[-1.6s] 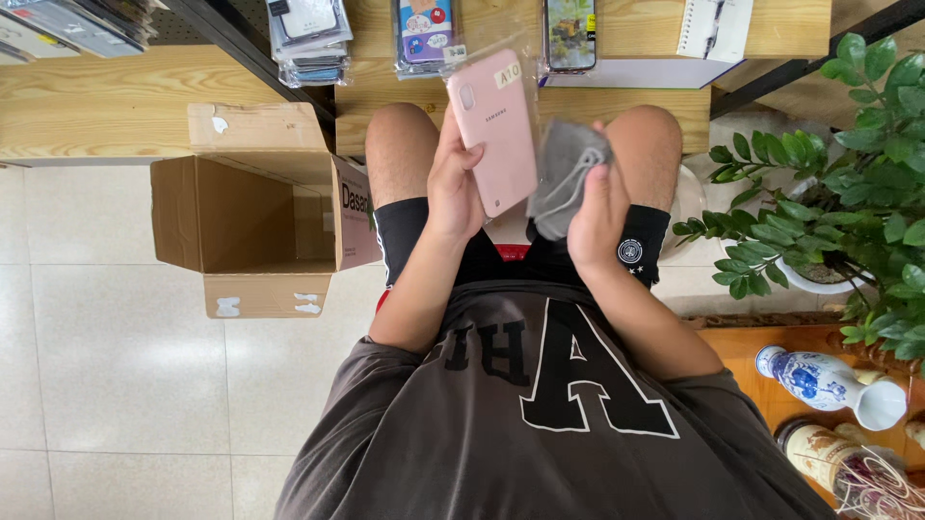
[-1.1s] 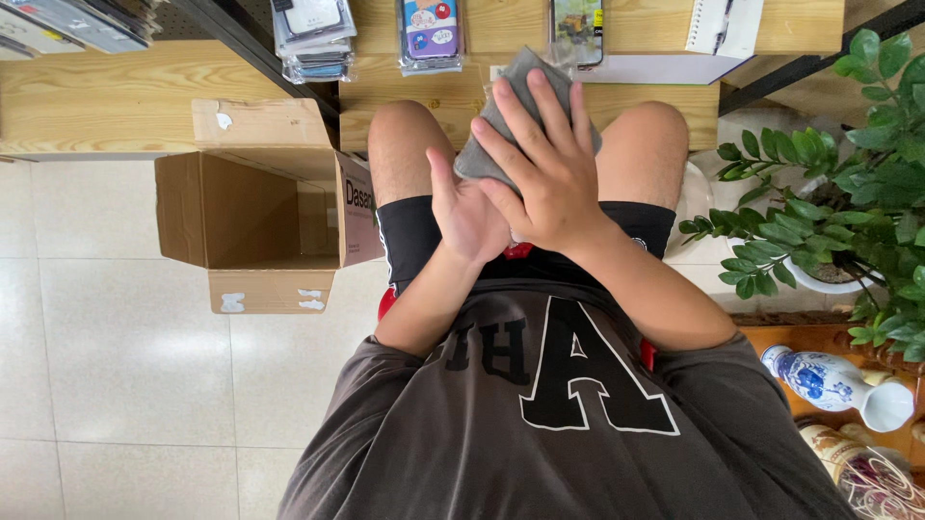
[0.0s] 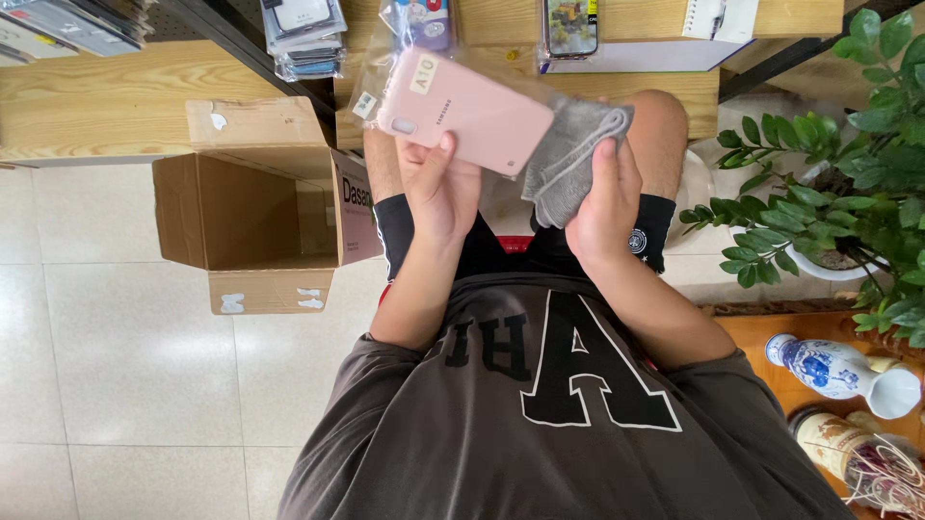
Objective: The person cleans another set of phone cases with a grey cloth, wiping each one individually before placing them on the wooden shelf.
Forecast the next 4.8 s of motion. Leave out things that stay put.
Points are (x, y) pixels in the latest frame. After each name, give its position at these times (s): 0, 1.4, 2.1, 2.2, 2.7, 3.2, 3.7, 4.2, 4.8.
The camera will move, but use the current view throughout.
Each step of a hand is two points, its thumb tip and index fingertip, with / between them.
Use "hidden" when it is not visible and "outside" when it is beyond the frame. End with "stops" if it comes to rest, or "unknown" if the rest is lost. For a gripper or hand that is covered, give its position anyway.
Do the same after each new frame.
pink Samsung phone case in plastic bag: (462, 113) (492, 143) (538, 191) (535, 186) (518, 127) (534, 178) (531, 186) (525, 194) (500, 136)
grey cloth: (575, 156) (483, 212) (565, 89) (594, 83) (516, 163) (595, 108) (554, 141) (545, 138) (496, 196)
left hand: (448, 140)/(415, 99) (425, 150)/(516, 107) (516, 195)/(540, 129) (504, 184)/(520, 114) (447, 165)/(499, 99) (534, 196)/(529, 111) (536, 211)/(527, 132) (511, 190)/(517, 115) (476, 161)/(461, 75)
right hand: (601, 152)/(593, 115) (470, 288)/(450, 237) (604, 74)/(576, 34) (648, 74)/(610, 59) (492, 228)/(475, 178) (619, 144)/(611, 84) (575, 130)/(554, 89) (569, 196)/(549, 131) (465, 264)/(463, 213)

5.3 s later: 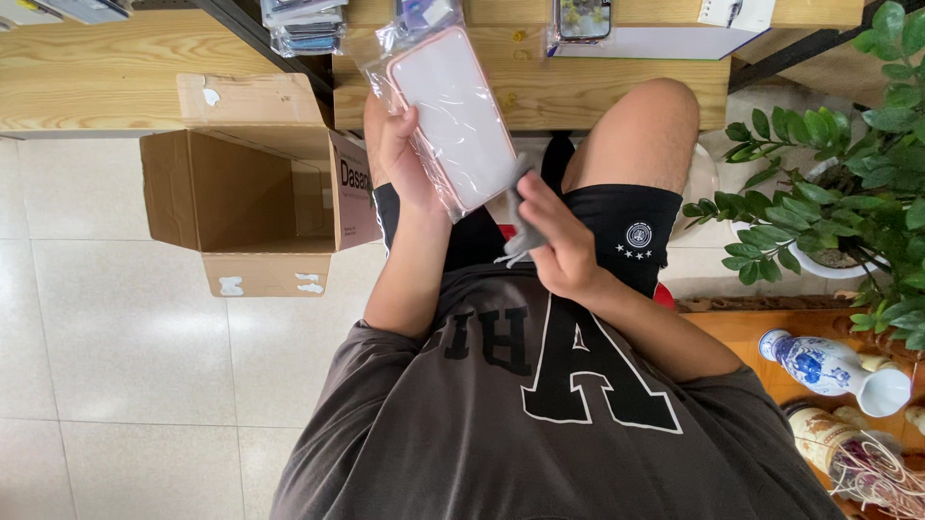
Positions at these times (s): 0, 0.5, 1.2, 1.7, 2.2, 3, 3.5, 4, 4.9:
pink Samsung phone case in plastic bag: (451, 118) (541, 153) (508, 155) (495, 155) (523, 113) (537, 120) (524, 95) (538, 79) (544, 47)
grey cloth: (522, 214) (562, 163) (589, 126) (597, 140) (573, 161) (588, 145) (582, 157) (573, 154) (563, 153)
left hand: (419, 117)/(425, 80) (515, 158)/(500, 127) (492, 121)/(538, 99) (435, 143)/(544, 96) (471, 92)/(557, 52) (491, 87)/(527, 78) (483, 62)/(511, 75) (501, 79)/(529, 60) (530, 3)/(534, 3)
right hand: (534, 241)/(525, 210) (575, 154)/(601, 99) (629, 112)/(622, 53) (632, 110)/(598, 100) (581, 130)/(570, 128) (593, 127)/(578, 118) (595, 131)/(581, 129) (595, 131)/(579, 131) (585, 133)/(568, 132)

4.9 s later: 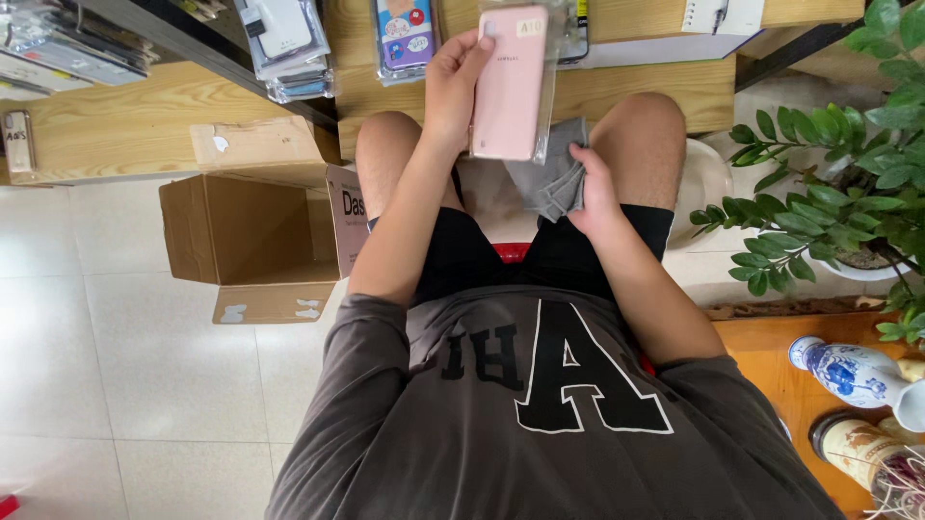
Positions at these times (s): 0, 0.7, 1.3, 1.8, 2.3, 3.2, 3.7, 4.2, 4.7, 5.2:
pink Samsung phone case in plastic bag: (510, 82) outside (547, 19) stops
grey cloth: (552, 173) (530, 161) (531, 169) (533, 171) (579, 128) (622, 120) (537, 104) (589, 124) (494, 167) (496, 187)
colourful cartoon phone case in zip bag: (406, 33) (406, 33) (406, 33) (409, 32) (535, 83) (531, 160) (511, 202) (516, 179) (485, 134) (485, 142)
left hand: (493, 43)/(499, 40) outside (453, 64)/(383, 4) (443, 93)/(392, 35) (547, 185)/(503, 122) (518, 203)/(502, 107) (510, 233)/(504, 129) (505, 222)/(496, 117) (407, 187)/(471, 110) (419, 154)/(452, 94)
right hand: (572, 153)/(556, 153) (557, 142)/(542, 144) (553, 144)/(541, 147) (555, 146)/(545, 147) (573, 132)/(554, 143) (617, 156)/(625, 116) (515, 185)/(504, 130) (583, 187)/(590, 128) (473, 240)/(459, 197) (477, 256)/(464, 216)

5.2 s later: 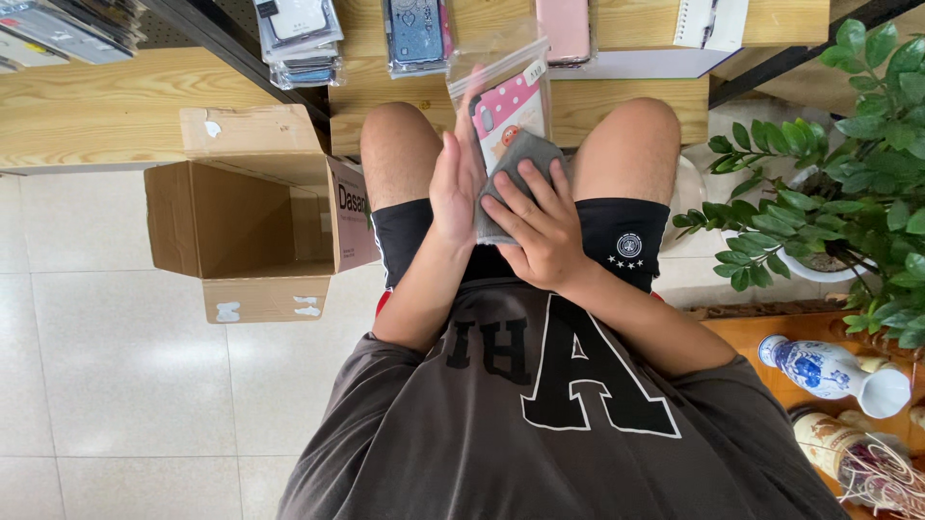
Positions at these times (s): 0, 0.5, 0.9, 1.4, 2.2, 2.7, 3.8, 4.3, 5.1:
grey cloth: (520, 176) (512, 178) (529, 156) (530, 155) (546, 139) (545, 192) (531, 206) (536, 139) (598, 147)
colourful cartoon phone case in zip bag: (509, 133) (493, 122) (486, 128) (482, 136) (469, 121) (458, 101) (496, 119) (507, 138) (525, 170)
left hand: (452, 138)/(482, 82) (478, 151)/(464, 82) (474, 145)/(463, 87) (451, 139)/(454, 98) (467, 142)/(466, 107) (464, 122)/(455, 90) (482, 121)/(473, 67) (542, 181)/(547, 121) (517, 166)/(478, 99)
right hand: (499, 245)/(486, 205) (484, 237)/(469, 203) (538, 191)/(530, 156) (532, 182)/(527, 148) (542, 176)/(547, 143) (578, 181)/(567, 173) (546, 235)/(529, 219) (517, 229)/(501, 175) (617, 128)/(589, 108)

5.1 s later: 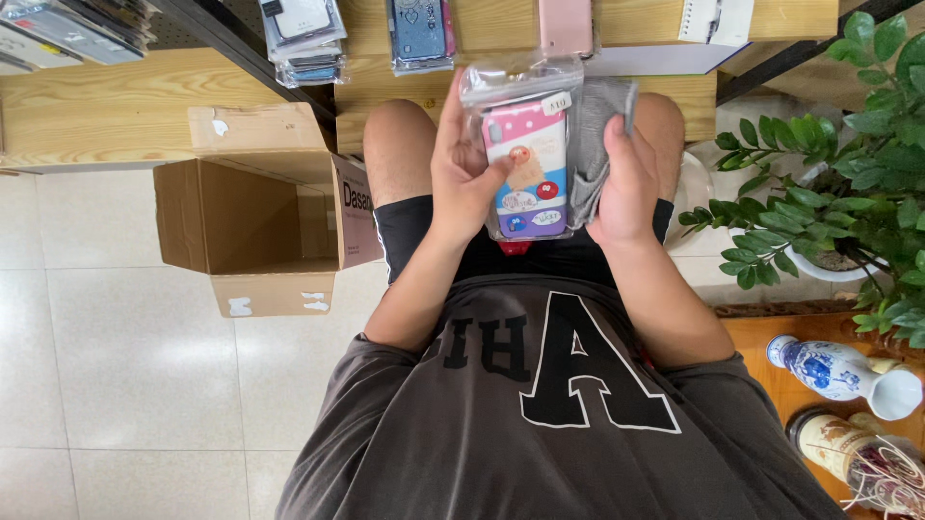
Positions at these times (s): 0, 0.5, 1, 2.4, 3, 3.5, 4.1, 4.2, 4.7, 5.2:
grey cloth: (598, 144) (607, 134) (518, 133) (507, 167) (503, 207) (586, 140) (555, 111) (579, 97) (509, 113) (504, 213)
colourful cartoon phone case in zip bag: (526, 168) (517, 171) (502, 207) (481, 144) (470, 135) (501, 159) (523, 193) (526, 189) (506, 216) (494, 151)
left hand: (518, 164)/(478, 97) (469, 141)/(533, 123) (449, 155)/(516, 126) (460, 167)/(478, 117) (442, 131)/(461, 89) (491, 176)/(477, 94) (515, 224)/(522, 129) (510, 217)/(511, 110) (445, 156)/(500, 131) (469, 155)/(467, 79)
right hand: (618, 125)/(590, 105) (639, 154)/(641, 105) (482, 208)/(469, 160) (507, 213)/(496, 177) (501, 238)/(472, 235) (605, 166)/(604, 133) (560, 136)/(553, 85) (584, 119)/(579, 74) (479, 198)/(463, 135) (488, 256)/(466, 236)

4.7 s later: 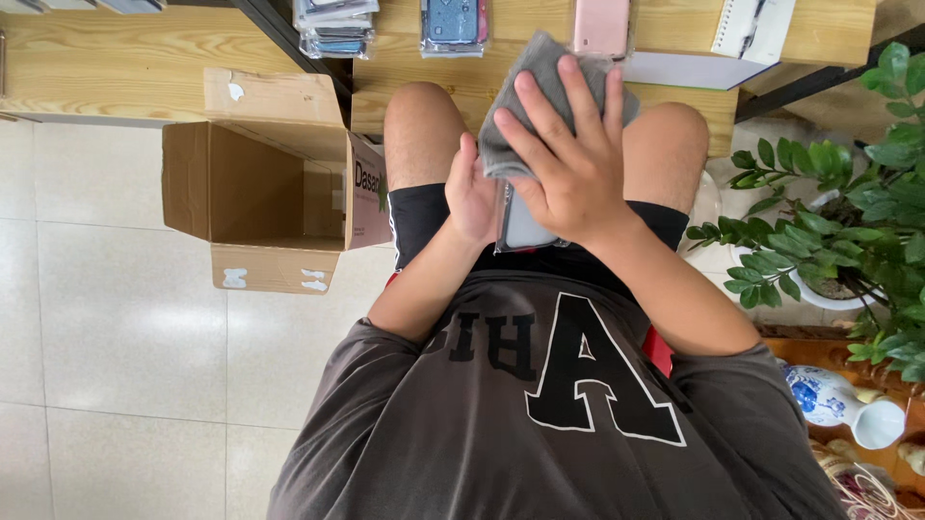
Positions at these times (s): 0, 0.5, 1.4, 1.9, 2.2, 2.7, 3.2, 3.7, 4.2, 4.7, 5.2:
grey cloth: (546, 104) (524, 206) (563, 189) (562, 212) (559, 219) (567, 189) (553, 186) (548, 187) (548, 190) (567, 168) (641, 137)
colourful cartoon phone case in zip bag: (526, 209) (524, 142) (478, 152) (516, 155) (532, 163) (540, 110) (610, 3) stops
blue glitter phone case in zip bag: (452, 22) (452, 22) (452, 22) (452, 22) (452, 22) (452, 22) (452, 22) (452, 22) outside (485, 66) (522, 85)
left hand: (471, 142)/(529, 123) (499, 143)/(504, 66) (481, 132)/(512, 117) (449, 151)/(571, 155) (476, 191)/(578, 131) (512, 86)/(548, 83) outside outside (465, 22)/outside (482, 90)/(468, 71) (535, 158)/(517, 62)
right hand: (506, 188)/(496, 122) (502, 248)/(483, 227) (581, 176)/(575, 163) (564, 177)/(555, 171) (558, 183)/(550, 180) (583, 172)/(577, 161) (573, 173)/(564, 165) (568, 173)/(558, 164) (564, 171)/(553, 163) (601, 155)/(585, 144) (691, 149)/(679, 116)

